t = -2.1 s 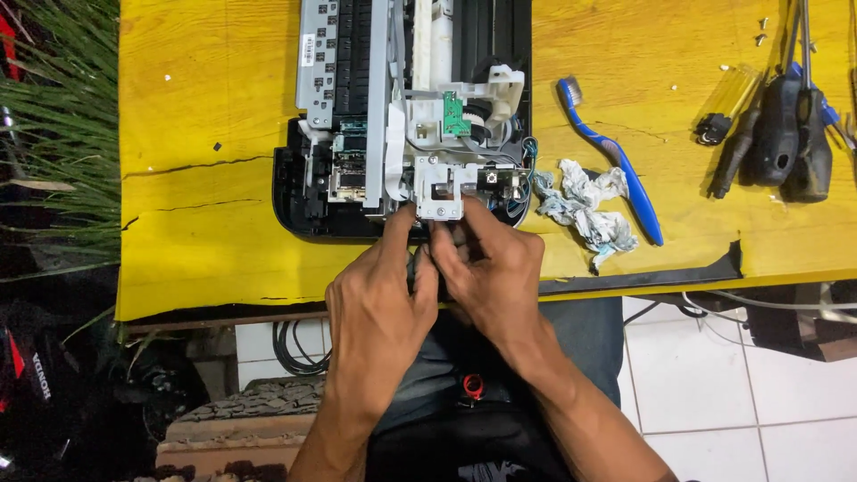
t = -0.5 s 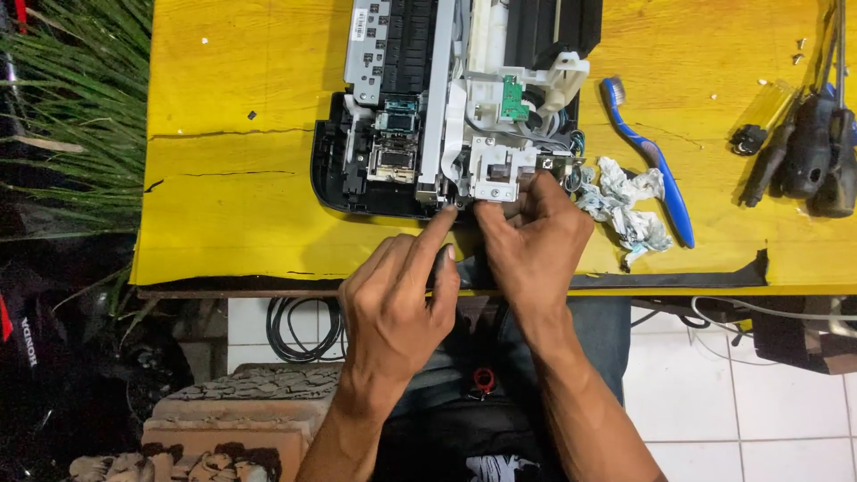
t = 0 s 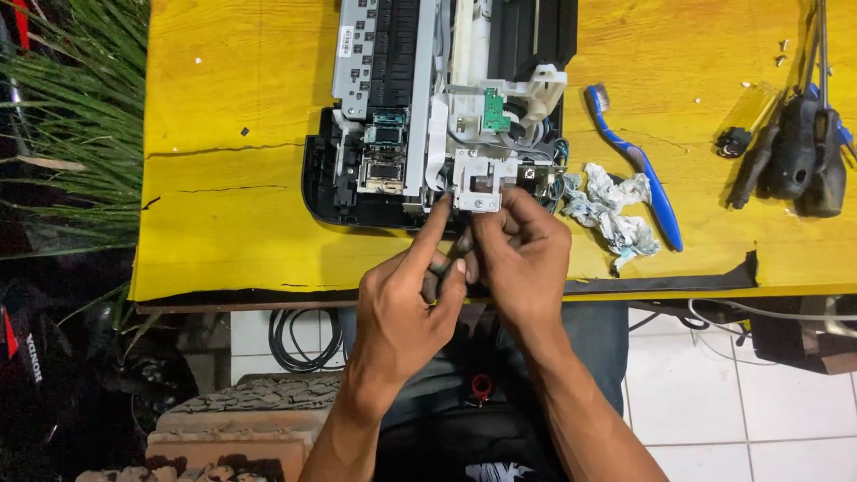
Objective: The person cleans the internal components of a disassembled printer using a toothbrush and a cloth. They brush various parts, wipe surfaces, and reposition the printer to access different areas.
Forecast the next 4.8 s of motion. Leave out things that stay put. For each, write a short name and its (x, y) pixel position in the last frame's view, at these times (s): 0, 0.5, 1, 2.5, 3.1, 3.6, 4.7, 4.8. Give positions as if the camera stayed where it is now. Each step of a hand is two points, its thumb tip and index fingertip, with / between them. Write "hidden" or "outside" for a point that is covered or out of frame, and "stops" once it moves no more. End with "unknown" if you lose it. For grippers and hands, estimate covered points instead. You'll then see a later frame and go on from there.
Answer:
left hand: (454, 265)/(447, 202) (466, 276)/(448, 210) (466, 284)/(445, 205) (470, 280)/(452, 194) (470, 276)/(450, 202) (476, 280)/(448, 200) (455, 277)/(436, 205) (447, 275)/(427, 203)
right hand: (476, 210)/(466, 217) (482, 204)/(477, 208) (488, 202)/(486, 198) (479, 204)/(480, 222) (482, 213)/(493, 230) (484, 216)/(499, 225) (509, 212)/(497, 229) (496, 205)/(499, 229)

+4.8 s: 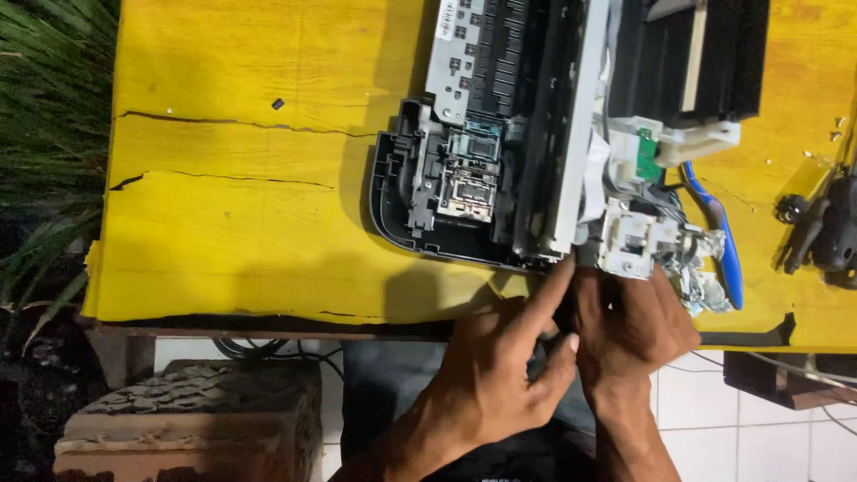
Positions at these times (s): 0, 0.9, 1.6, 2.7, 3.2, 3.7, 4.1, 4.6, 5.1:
left hand: (574, 339)/(570, 256) (549, 314)/(548, 253) (574, 339)/(567, 251) (563, 332)/(570, 280) (568, 334)/(574, 289) (558, 331)/(563, 288) (581, 309)/(599, 282) (560, 242)/(598, 227) (570, 236)/(587, 222)
right hand: (603, 252)/(603, 279) (608, 262)/(604, 287) (595, 255)/(593, 273) (608, 258)/(605, 281) (600, 255)/(604, 286) (606, 257)/(599, 269) (587, 263)/(595, 267) (597, 255)/(609, 289) (619, 258)/(618, 236)

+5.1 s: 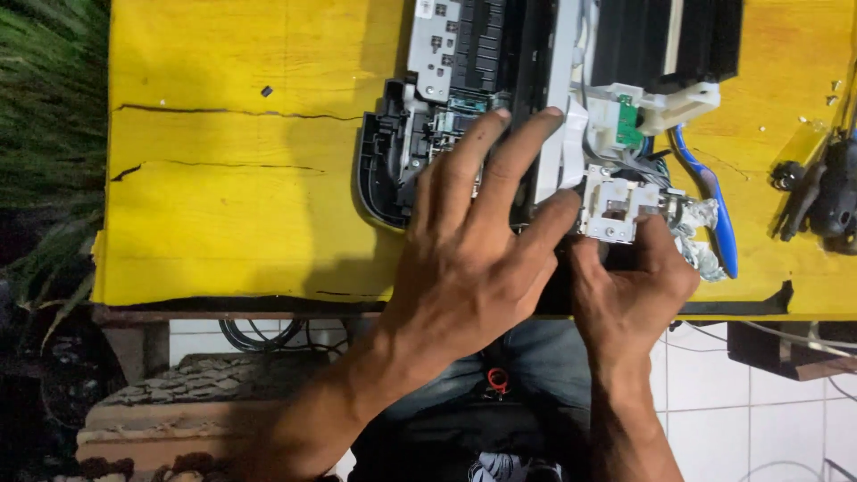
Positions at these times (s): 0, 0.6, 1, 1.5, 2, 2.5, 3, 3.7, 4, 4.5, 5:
left hand: (546, 208)/(561, 193) (546, 246)/(569, 233) (556, 237)/(574, 224) (566, 258)/(582, 253) (544, 247)/(570, 247) (557, 239)/(562, 227) (573, 237)/(572, 205) (560, 208)/(574, 204) (531, 230)/(567, 205) (549, 229)/(572, 198) (574, 239)/(574, 206)
right hand: (602, 232)/(601, 210) (596, 230)/(605, 241) (580, 237)/(588, 248) (582, 240)/(588, 237) (577, 249)/(592, 244) (564, 262)/(575, 235) (560, 277)/(558, 253) (586, 288)/(576, 254) (601, 294)/(594, 250) (688, 282)/(649, 265) (630, 245)/(645, 188)

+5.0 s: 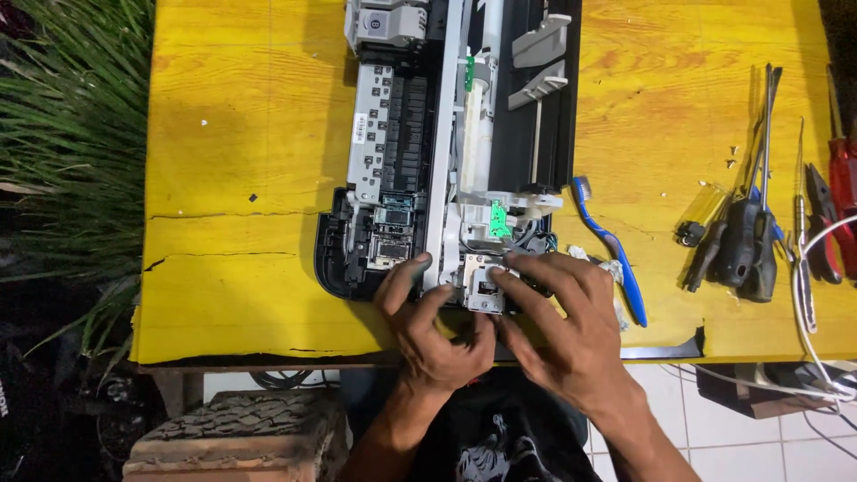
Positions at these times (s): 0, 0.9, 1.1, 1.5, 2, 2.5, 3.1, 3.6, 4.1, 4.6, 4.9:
blue toothbrush: (613, 246) (613, 246) (613, 246) (613, 246) (613, 246) (616, 246) (593, 231) (614, 242) (611, 247) (612, 260) (625, 269)
left hand: (465, 306)/(444, 288) (474, 327)/(456, 258) (492, 313)/(471, 226) (476, 290)/(464, 225) (448, 278)/(424, 230) (541, 202)/(567, 162) (526, 200)/(557, 170) (522, 203)/(554, 172) (501, 198)/(548, 181) stops
right hand: (498, 312)/(499, 272) (491, 318)/(497, 268) (507, 317)/(520, 272) (527, 310)/(545, 266) (571, 290)/(572, 270) (618, 252)/(626, 239) (646, 229)/(609, 218) (634, 247)/(624, 231) (639, 271)/(613, 235) (614, 270)/(616, 232) (644, 294)/(638, 269)

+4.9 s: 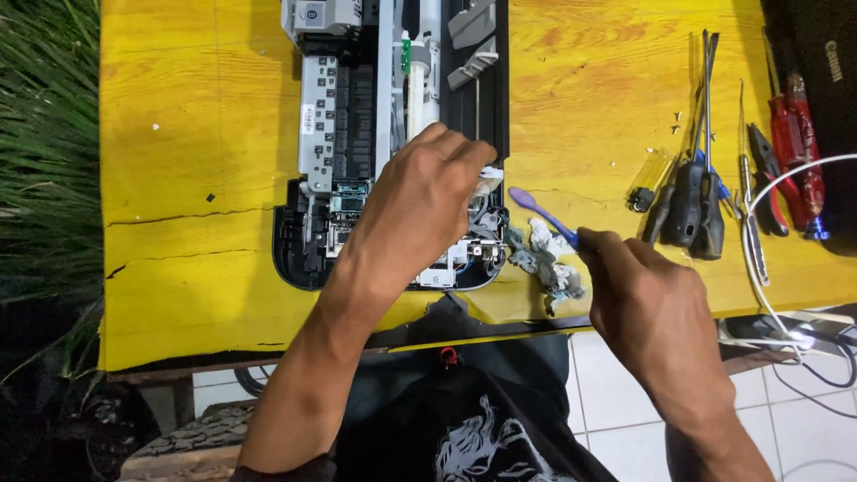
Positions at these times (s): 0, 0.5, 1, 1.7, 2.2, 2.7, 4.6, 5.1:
blue toothbrush: (572, 237) (520, 243) (544, 232) (572, 235) (587, 245) (469, 340) (550, 251) (565, 249)
left hand: (451, 177)/(489, 154) (454, 181)/(488, 156) (456, 175)/(482, 178) (453, 174)/(488, 161) (443, 178)/(466, 177) (451, 155)/(480, 155) outside outside
right hand: (590, 259)/(584, 236) (561, 296)/(527, 239) (569, 252)/(544, 224) (636, 259)/(589, 227) (619, 268)/(602, 233) (491, 364)/(474, 331) (515, 287)/(523, 278) (492, 292)/(528, 291)

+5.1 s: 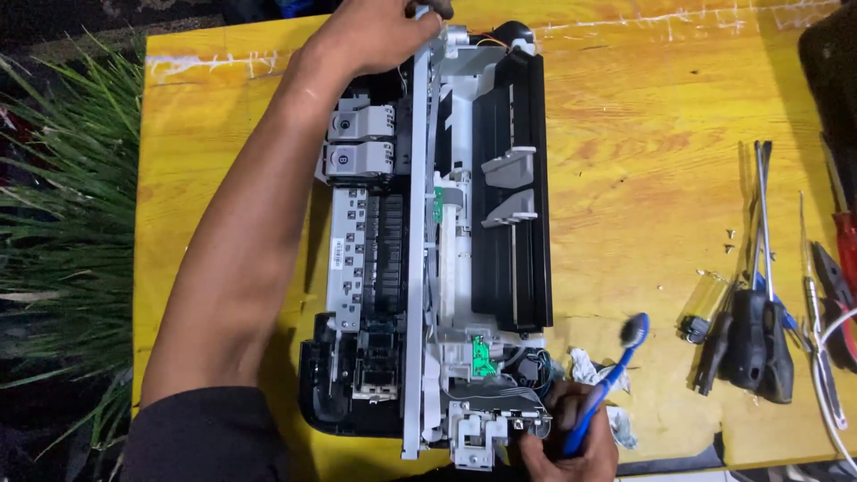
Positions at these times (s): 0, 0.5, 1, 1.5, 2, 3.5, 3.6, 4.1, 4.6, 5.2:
disassembled inkjet printer: (428, 252) (413, 227) (411, 238) (418, 261) (422, 260) (433, 287) stops
blue toothbrush: (605, 384) (620, 321) (645, 240) (643, 109) (689, 315) (731, 336) (683, 349) (658, 372) (671, 369) (743, 377)
left hand: (434, 18)/(435, 11) outside/(333, 11) (290, 33)/(284, 24) (200, 222)/(185, 276) (209, 317)/(200, 292) (539, 400)/(549, 387) (533, 394)/(546, 384) (520, 392)/(539, 384) (521, 390)/(540, 380) (524, 383)/(542, 371)
right hand: (525, 425)/(564, 431) (549, 377)/(570, 362) (603, 315)/(614, 270) (657, 144)/(630, 159) (598, 368)/(662, 302) (778, 339)/(771, 341) (722, 351)/(718, 344) (697, 380)/(676, 356) (707, 380)/(698, 360) (808, 410)/(775, 383)

